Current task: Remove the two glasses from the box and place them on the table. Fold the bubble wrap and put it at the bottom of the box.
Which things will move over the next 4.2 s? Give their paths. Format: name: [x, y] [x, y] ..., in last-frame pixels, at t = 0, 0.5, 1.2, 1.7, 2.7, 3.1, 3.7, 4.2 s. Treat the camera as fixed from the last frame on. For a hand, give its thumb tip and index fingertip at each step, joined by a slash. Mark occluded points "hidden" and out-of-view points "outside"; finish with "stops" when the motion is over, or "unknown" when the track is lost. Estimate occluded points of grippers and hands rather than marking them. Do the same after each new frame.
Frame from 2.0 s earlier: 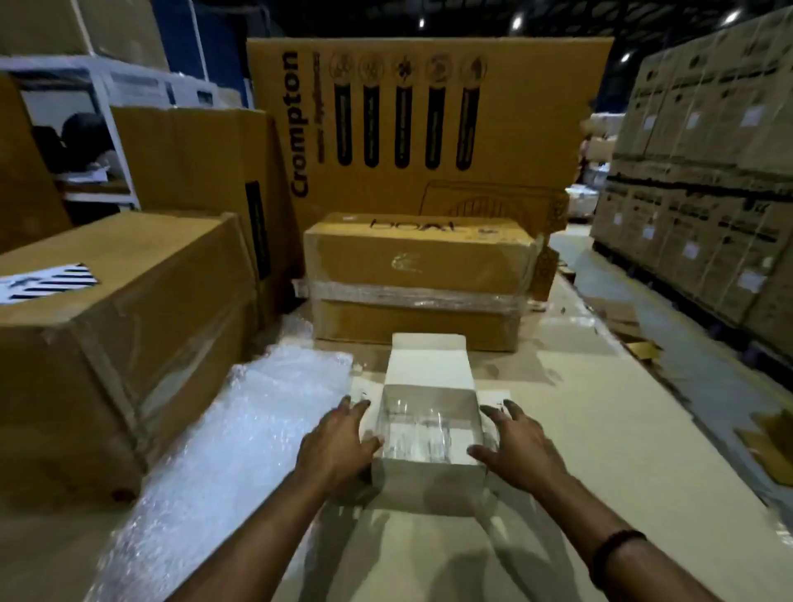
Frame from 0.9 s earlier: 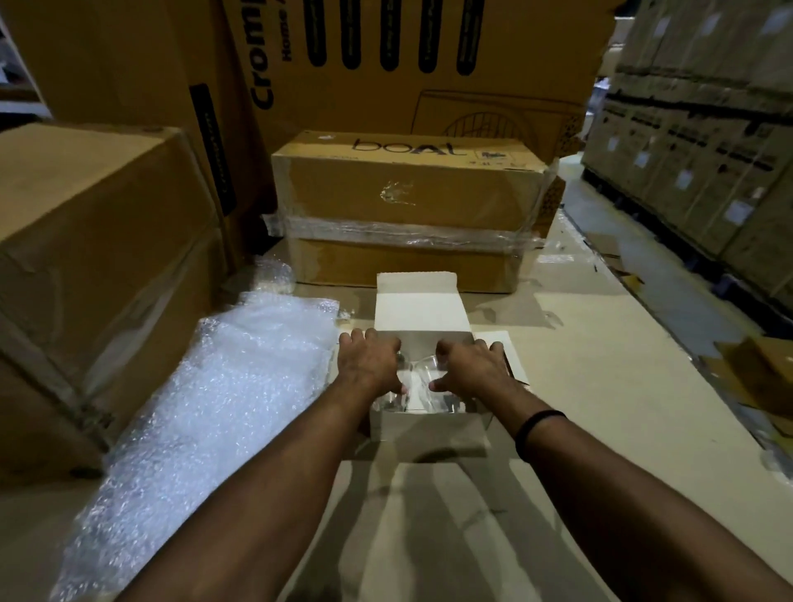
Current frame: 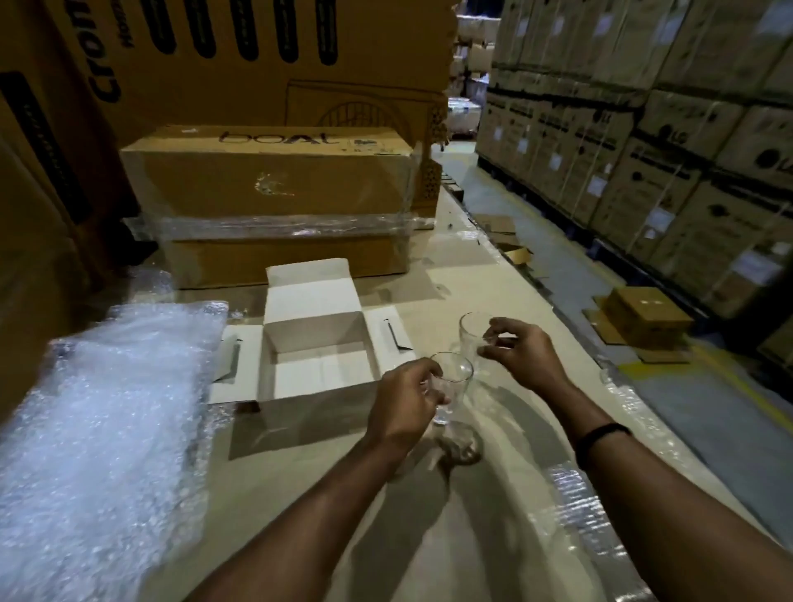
bubble wrap sheet: [111, 428] [111, 428] [111, 428] [111, 428] [127, 443] [119, 434] [191, 389] [302, 465]
left hand: [436, 394]/[444, 379] [467, 389]/[449, 364] [319, 396]/[311, 374] [217, 416]/[208, 387] [142, 418]/[143, 415] [41, 449]/[43, 480] [128, 463]/[157, 454] [160, 438]/[151, 411]
right hand: [479, 355]/[487, 342] [482, 351]/[484, 337] [362, 370]/[363, 344] [321, 397]/[330, 377] [111, 493]/[162, 453] [173, 429]/[186, 424] [212, 338]/[189, 358] [364, 431]/[375, 441]

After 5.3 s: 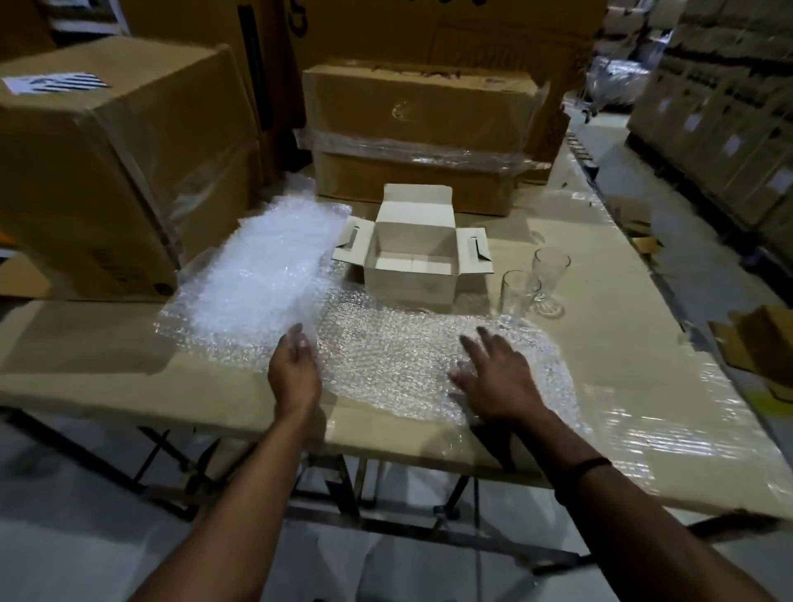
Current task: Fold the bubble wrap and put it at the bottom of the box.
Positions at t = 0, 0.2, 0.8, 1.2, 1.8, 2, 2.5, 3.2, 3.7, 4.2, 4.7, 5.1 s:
bubble wrap sheet: [434, 366] [433, 366] [426, 363] [452, 367] [456, 366] [459, 370] [444, 372] [422, 371] [375, 363] [368, 359] [367, 358] [370, 327]
left hand: [305, 341]/[307, 325] [313, 344]/[309, 327] [368, 367]/[379, 339] [348, 357]/[344, 341] [387, 354]/[392, 328] [396, 372]/[399, 343] [378, 370]/[377, 345] [379, 369]/[373, 336] [343, 345]/[350, 328] [330, 350]/[346, 338] [336, 355]/[357, 336] [354, 322]/[361, 311]
right hand: [453, 372]/[464, 337] [449, 371]/[455, 350] [440, 330]/[451, 303] [385, 345]/[408, 347] [455, 350]/[458, 320] [452, 361]/[465, 331] [432, 371]/[445, 340] [510, 385]/[525, 387] [390, 344]/[401, 323] [373, 372]/[386, 353] [362, 401]/[367, 369] [380, 363]/[380, 368]

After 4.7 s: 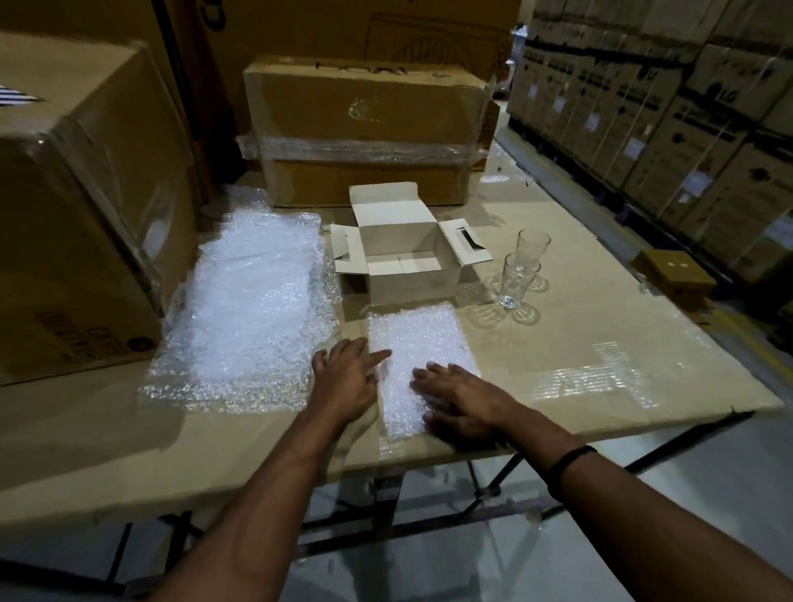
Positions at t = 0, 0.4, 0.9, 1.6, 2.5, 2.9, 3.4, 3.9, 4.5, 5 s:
bubble wrap sheet: [420, 366] [426, 336] [448, 257] [410, 252] [403, 264] [403, 267] [409, 272] [399, 269] [404, 260] [407, 261]
left hand: [373, 372]/[388, 347] [391, 334]/[391, 320] [396, 251]/[383, 258] [372, 244]/[368, 221] [392, 263]/[376, 257] [398, 265]/[379, 254] [383, 276]/[371, 264] [398, 273]/[401, 280] [397, 258]/[391, 268] [294, 315]/[296, 318]
right hand: [424, 411]/[411, 377] [440, 369]/[433, 373] [491, 229]/[479, 224] [438, 228]/[437, 213] [426, 271]/[413, 242] [415, 269]/[416, 247] [445, 274]/[439, 256] [413, 278]/[397, 261] [420, 252]/[419, 243] [402, 288]/[406, 257]

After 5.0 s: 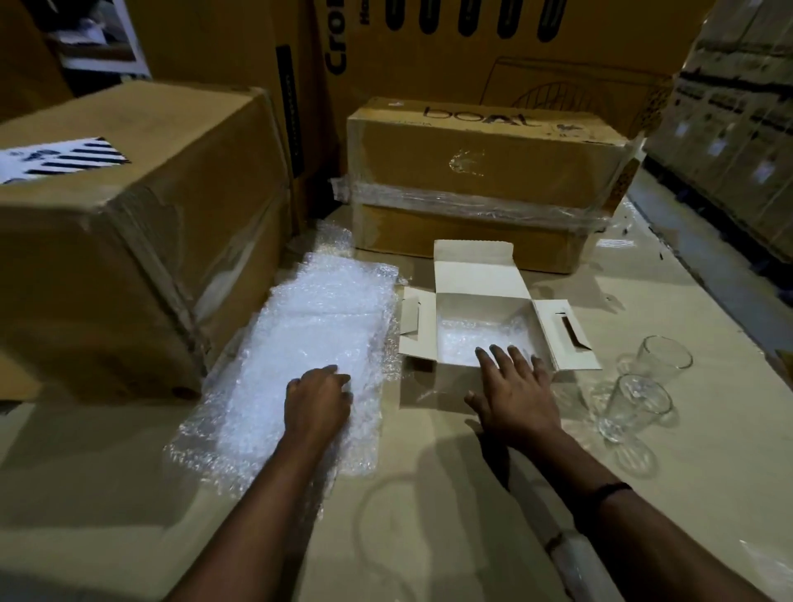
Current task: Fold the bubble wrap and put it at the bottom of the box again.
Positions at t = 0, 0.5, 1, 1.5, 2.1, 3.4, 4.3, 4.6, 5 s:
bubble wrap sheet: [304, 360] [304, 367] [302, 377] [369, 420] [461, 477] [534, 521] [524, 483] [505, 431] [485, 368]
left hand: [340, 391]/[342, 392] [319, 378]/[321, 378] [370, 421]/[376, 424] [316, 377]/[319, 397] [386, 438]/[355, 386] [491, 503]/[472, 463] [452, 448]/[461, 447] [431, 377]/[441, 389] [424, 339]/[416, 311]
right hand: [469, 387]/[482, 346] [438, 428]/[440, 395] [387, 359]/[394, 384] [442, 408]/[431, 405] [496, 470]/[501, 424] [595, 496]/[586, 470] [565, 568]/[546, 505] [551, 454]/[546, 459] [542, 377]/[568, 361]

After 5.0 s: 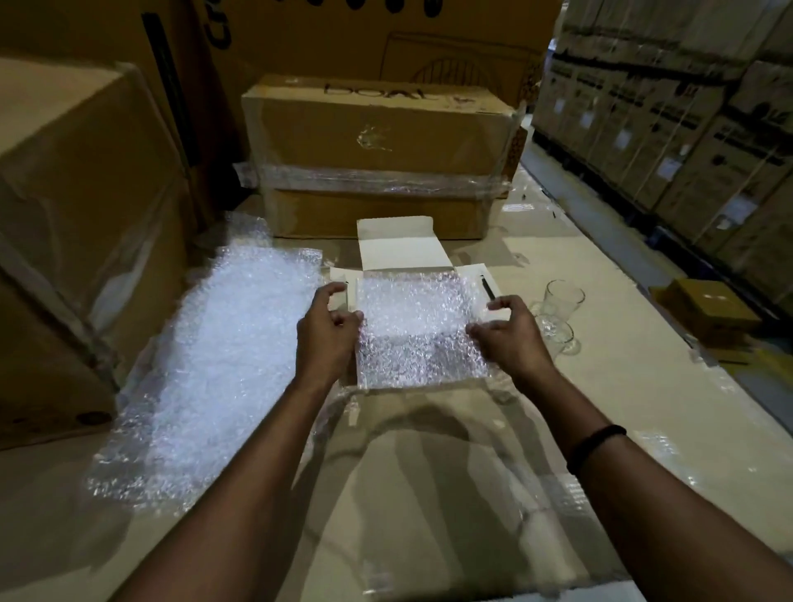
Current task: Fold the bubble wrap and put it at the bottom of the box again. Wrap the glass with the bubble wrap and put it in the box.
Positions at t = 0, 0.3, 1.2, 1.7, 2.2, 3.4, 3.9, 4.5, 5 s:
clear drinking glass: [551, 338] [551, 338] [551, 338] [551, 338] [551, 338] [551, 338] [551, 338] [551, 338] [535, 341]
bubble wrap sheet: [418, 329] [416, 295] [413, 316] [411, 318] [418, 316] [418, 310] [411, 309] stops
left hand: [357, 311]/[345, 286] [367, 280]/[374, 272] [404, 338]/[387, 313] [405, 328]/[385, 308] [401, 329]/[386, 309] [398, 316]/[384, 315] [363, 343]/[373, 340] [515, 375]/[510, 350] [549, 355]/[533, 336]
right hand: [468, 328]/[489, 311] [461, 279]/[462, 269] [446, 326]/[441, 304] [419, 328]/[413, 296] [454, 326]/[441, 305] [441, 313]/[446, 308] [434, 342]/[434, 316] [589, 305]/[592, 284] [563, 319]/[571, 317]

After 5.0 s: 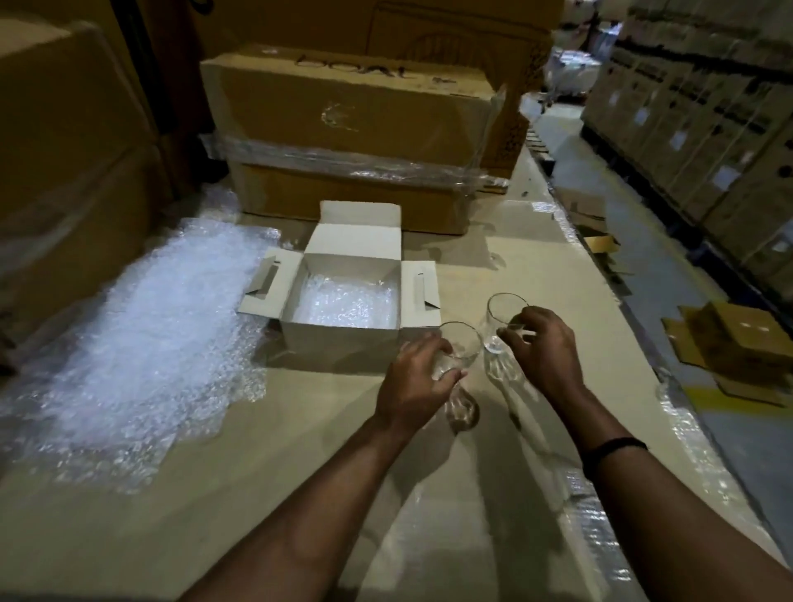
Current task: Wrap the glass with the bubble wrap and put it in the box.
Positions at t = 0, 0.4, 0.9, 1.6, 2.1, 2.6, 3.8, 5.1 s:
clear drinking glass: [455, 353] [322, 353] [309, 351] stops
clear drinking glass: [503, 321] [391, 359] [372, 352] stops
bubble wrap sheet: [155, 335] [155, 335] [155, 335] [155, 335] [155, 335] [164, 331] [175, 339] [158, 336]
left hand: [463, 370]/[451, 347] [331, 373]/[318, 349] [315, 371]/[304, 342] [186, 344]/[184, 327] [198, 356]/[196, 343] [173, 342]/[185, 342] [130, 352]/[81, 313] [121, 325]/[129, 341]
right hand: [500, 331]/[510, 330] [393, 377]/[402, 367] [367, 364]/[377, 353] [239, 413]/[242, 384] [225, 409]/[245, 373] [226, 410]/[249, 364] [207, 395]/[223, 370] [172, 380]/[154, 381]

